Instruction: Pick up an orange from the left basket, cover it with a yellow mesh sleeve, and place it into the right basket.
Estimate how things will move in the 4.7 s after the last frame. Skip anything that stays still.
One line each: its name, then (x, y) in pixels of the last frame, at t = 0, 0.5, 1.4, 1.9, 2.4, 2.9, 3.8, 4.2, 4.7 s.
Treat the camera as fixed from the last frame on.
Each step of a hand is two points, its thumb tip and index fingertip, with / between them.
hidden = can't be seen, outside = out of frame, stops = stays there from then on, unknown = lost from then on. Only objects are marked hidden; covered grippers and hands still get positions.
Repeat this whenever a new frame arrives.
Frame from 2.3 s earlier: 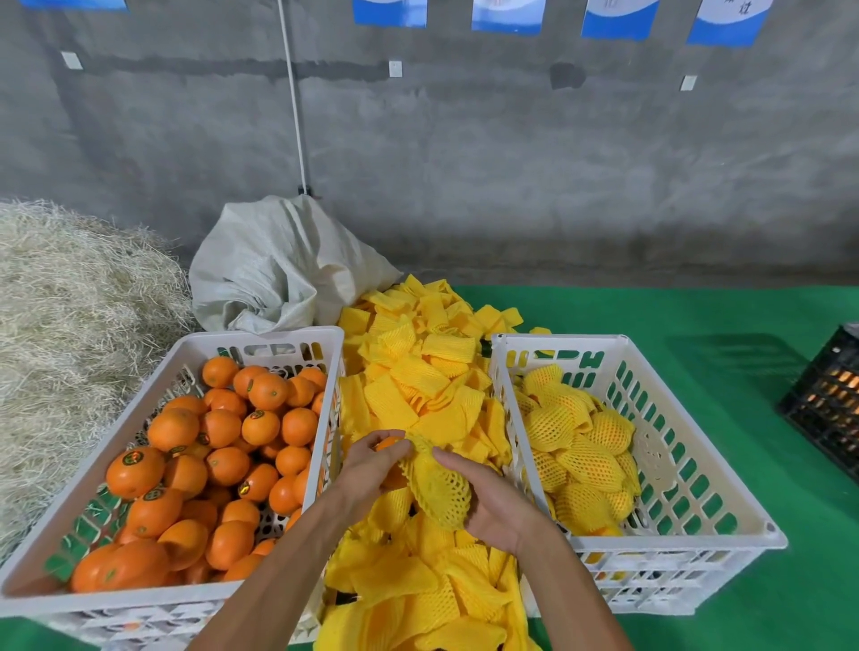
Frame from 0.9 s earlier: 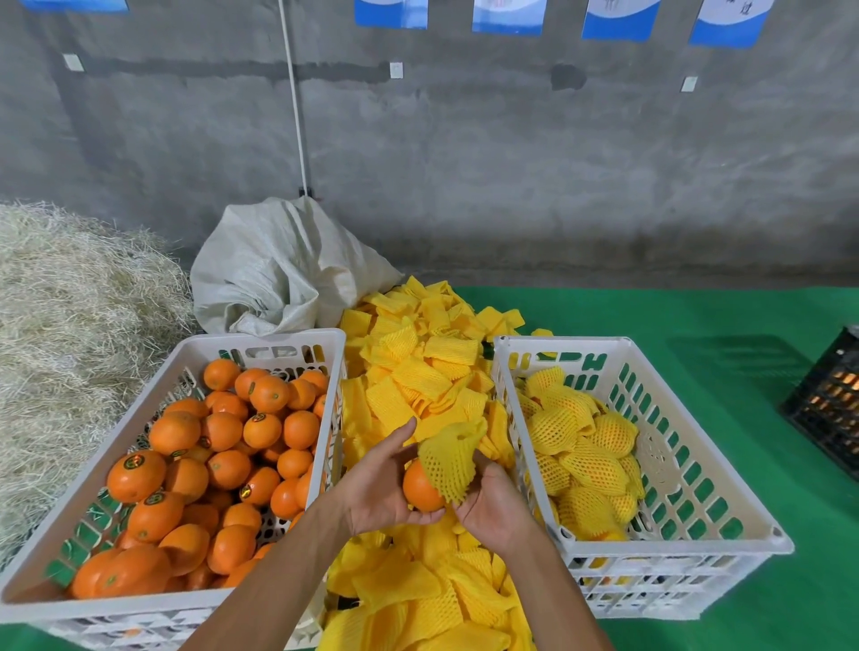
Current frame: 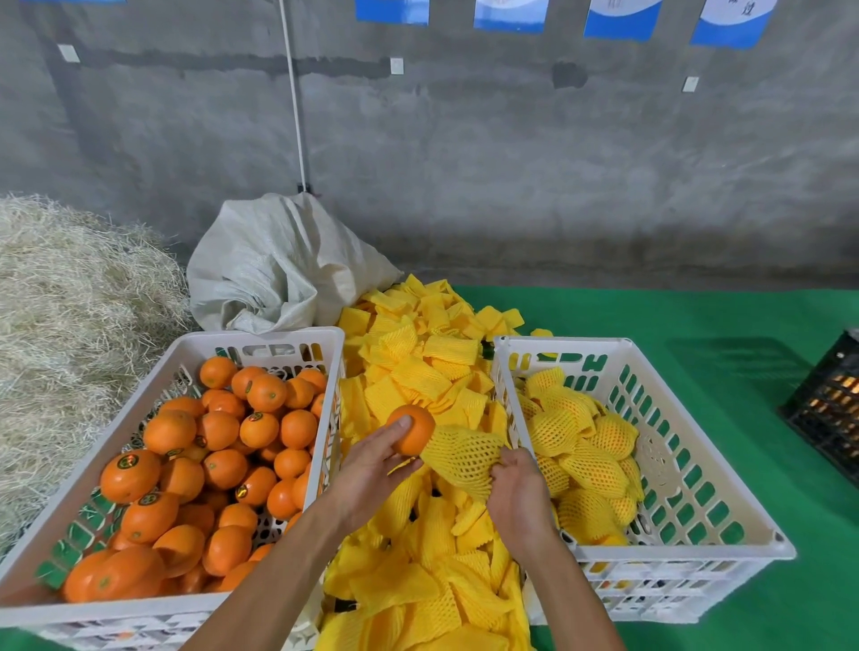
orange: (411, 430) (409, 426) hidden hidden hidden hidden outside stops
yellow mesh sleeve: (464, 458) (474, 454) (451, 485) (447, 476) (451, 462) (450, 462) (570, 435) (623, 460) (605, 490)
left hand: (413, 419)/(415, 421) (392, 412)/(409, 425) (399, 474)/(402, 465) (406, 467)/(407, 466) (410, 431)/(405, 440) (425, 437)/(419, 449) (546, 413)/(543, 435) (598, 434)/(596, 455) (584, 491)/(580, 505)
right hand: (502, 453)/(484, 444) (498, 453)/(483, 437) (476, 479)/(482, 479) (473, 473)/(465, 470) (476, 453)/(478, 447) (476, 440)/(474, 438) (585, 423)/(595, 449) (631, 448)/(648, 442) (623, 498)/(636, 476)

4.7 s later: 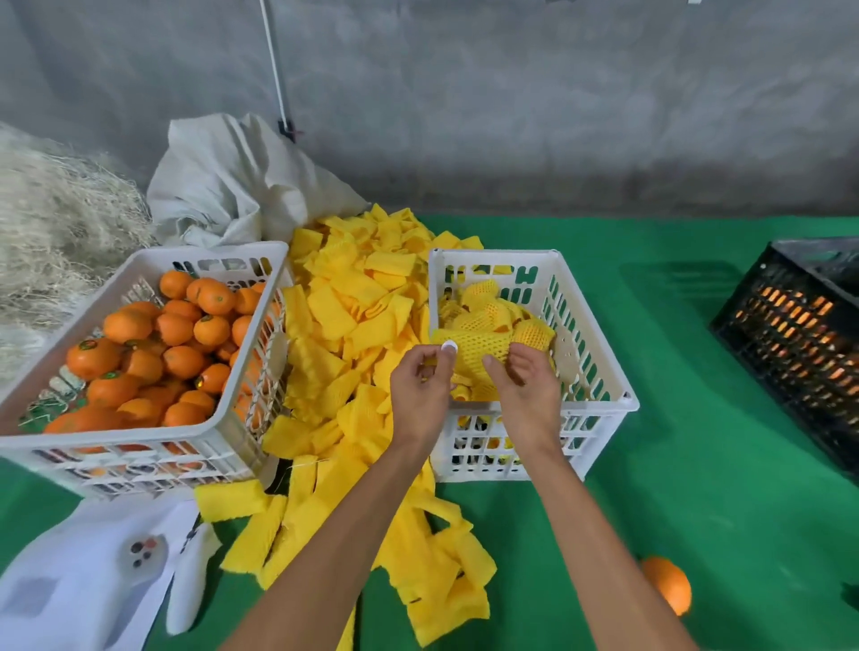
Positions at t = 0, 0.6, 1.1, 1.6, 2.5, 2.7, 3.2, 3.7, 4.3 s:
orange: (664, 587) (664, 587) (664, 587) (624, 538) (526, 419) (439, 389) (333, 324) (340, 317) (285, 298)
yellow mesh sleeve: (472, 352) (482, 431) (546, 474) (561, 492) (464, 393) (391, 362) (313, 311) (318, 316) (336, 299)
left hand: (449, 349)/(450, 363) (460, 433)/(459, 439) (535, 477)/(533, 486) (552, 496)/(549, 503) (453, 403)/(453, 408) (382, 373)/(383, 379) (314, 323)/(319, 326) (323, 326)/(334, 321) (281, 285)/(300, 296)
right hand: (487, 357)/(508, 345) (493, 443)/(516, 423) (579, 498)/(591, 484) (623, 570)/(633, 537) (502, 418)/(507, 386) (417, 388)/(424, 356) (321, 314)/(334, 292) (327, 302)/(338, 284) (360, 291)/(361, 286)

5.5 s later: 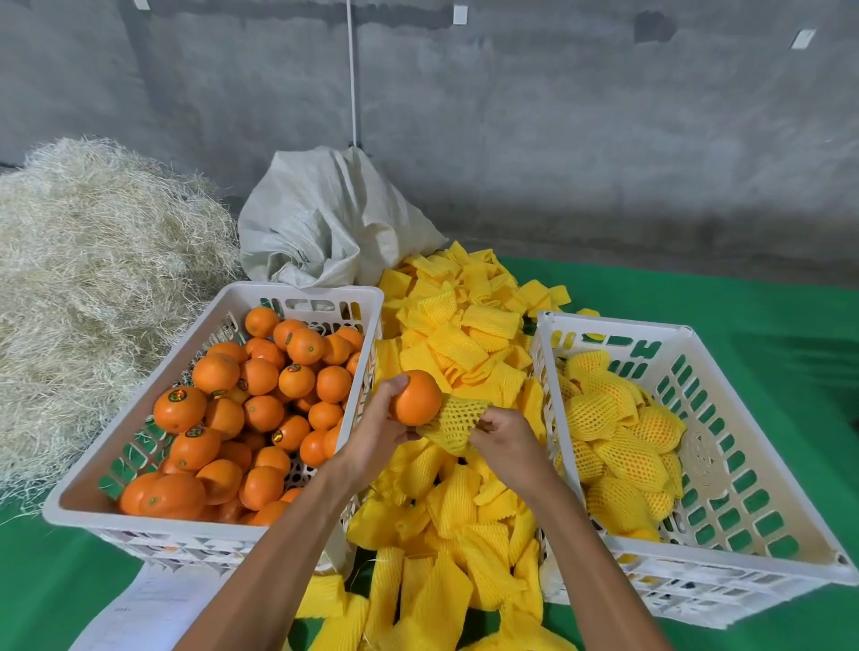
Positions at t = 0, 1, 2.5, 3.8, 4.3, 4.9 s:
orange: (416, 399) (431, 408) (431, 404) (418, 387) (417, 386) (439, 398)
yellow mesh sleeve: (455, 421) (475, 420) (431, 404) (418, 397) stops
left hand: (409, 378)/(422, 383) (451, 434)/(440, 385) (401, 398)/(423, 392) (394, 383)/(417, 378) (396, 382)/(422, 382) (420, 428)/(440, 403)
right hand: (469, 432)/(492, 436) (467, 418)/(460, 398) (458, 392)/(461, 388) (442, 422)/(438, 405) (443, 423)/(441, 370) (420, 398)/(442, 402)

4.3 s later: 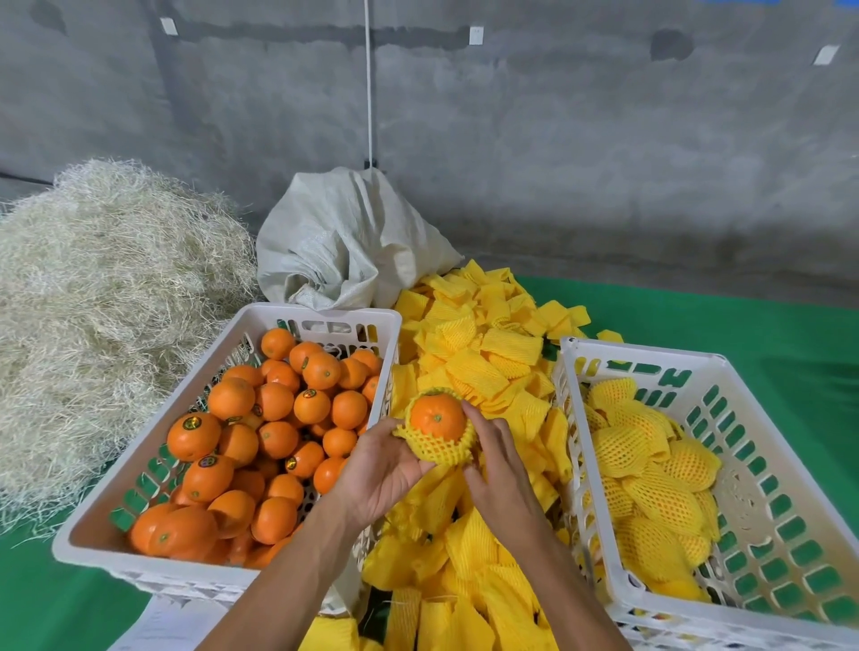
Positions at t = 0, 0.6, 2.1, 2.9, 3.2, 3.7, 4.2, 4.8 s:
orange: (438, 420) (461, 434) (452, 427) (470, 441) (468, 443) (577, 429) hidden hidden
yellow mesh sleeve: (438, 442) (442, 436) (452, 427) (468, 441) (466, 443) (577, 429) hidden hidden
left hand: (417, 417)/(443, 415) (441, 465)/(462, 438) (439, 446)/(436, 413) (439, 425)/(445, 448) (442, 412)/(445, 450) (542, 421)/(553, 440) (540, 408)/(544, 396) (347, 408)/(338, 371)
right hand: (465, 459)/(464, 404) (443, 435)/(463, 436) (494, 412)/(486, 410) (452, 467)/(474, 402) (450, 452)/(476, 407) (550, 437)/(587, 395) (547, 439)/(577, 397) (422, 425)/(443, 389)

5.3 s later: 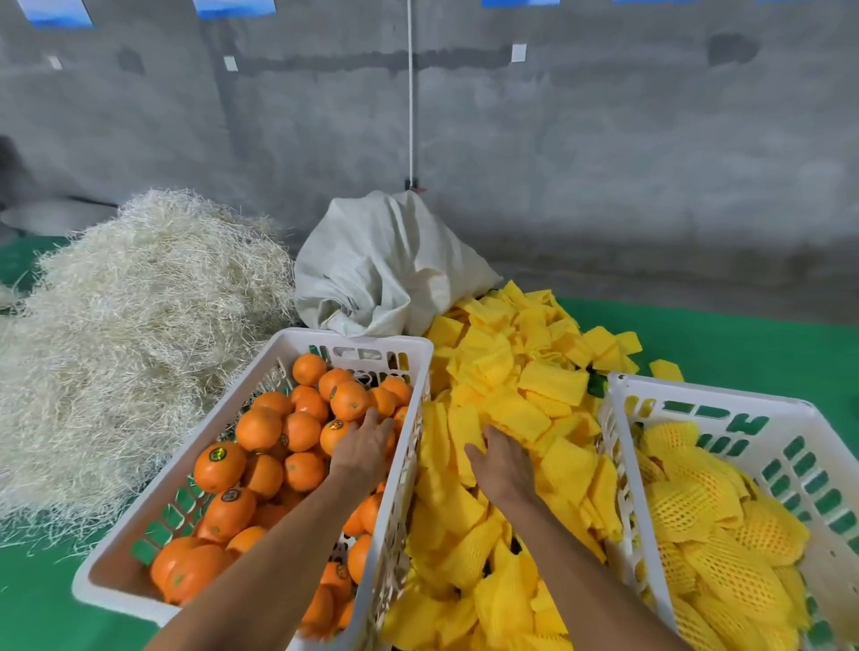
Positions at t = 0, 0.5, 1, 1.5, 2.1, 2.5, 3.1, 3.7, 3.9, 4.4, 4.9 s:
orange with sticker: (385, 440) (383, 452) (431, 436) (486, 508) (483, 480) (474, 473) (498, 499) (511, 506) (511, 497) (494, 504) (494, 543)
yellow mesh sleeve: (466, 438) (481, 424) (499, 436) (507, 486) (508, 473) (514, 472) (506, 493) (522, 495) (513, 490) (508, 490) (521, 462)
left hand: (386, 449)/(390, 414) (386, 456)/(384, 427) (458, 432)/(424, 415) (497, 466)/(499, 472) (504, 470)/(507, 458) (501, 489)/(484, 453) (476, 474)/(508, 484) (515, 487)/(512, 478) (519, 494)/(512, 465) (483, 492)/(487, 476) (507, 500)/(524, 524)
right hand: (469, 441)/(484, 428) (483, 427)/(509, 445) (501, 453)/(508, 442) (504, 480)/(490, 485) (502, 485)/(508, 458) (530, 483)/(522, 463) (525, 488)/(507, 479) (544, 471)/(540, 483) (532, 478)/(531, 466) (547, 509)/(540, 478) (549, 494)/(536, 455)

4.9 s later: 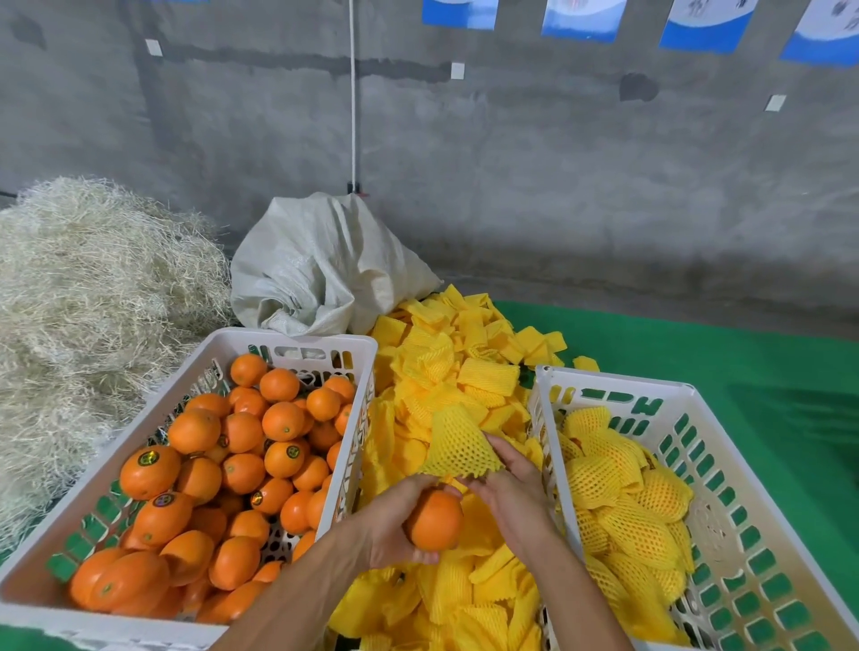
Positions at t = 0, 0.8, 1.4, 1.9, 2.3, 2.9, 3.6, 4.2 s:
orange with sticker: (434, 519) (410, 478) (439, 470) (421, 457) (429, 452) (447, 455) (425, 442) (583, 437)
yellow mesh sleeve: (458, 444) (425, 442) (466, 481) (446, 481) (449, 453) (449, 440) (432, 437) (583, 433)
left hand: (446, 480)/(460, 500) (409, 441)/(430, 451) (452, 448)/(452, 444) (442, 437)/(434, 441) (430, 435)/(432, 437) (457, 463)/(456, 450) (437, 444)/(420, 408) (422, 441)/(424, 400)
right hand: (483, 471)/(471, 437) (443, 485)/(450, 454) (452, 491)/(456, 508) (432, 498)/(453, 535) (438, 481)/(445, 485) (463, 462)/(476, 438) (453, 456)/(457, 439) (563, 468)/(577, 421)

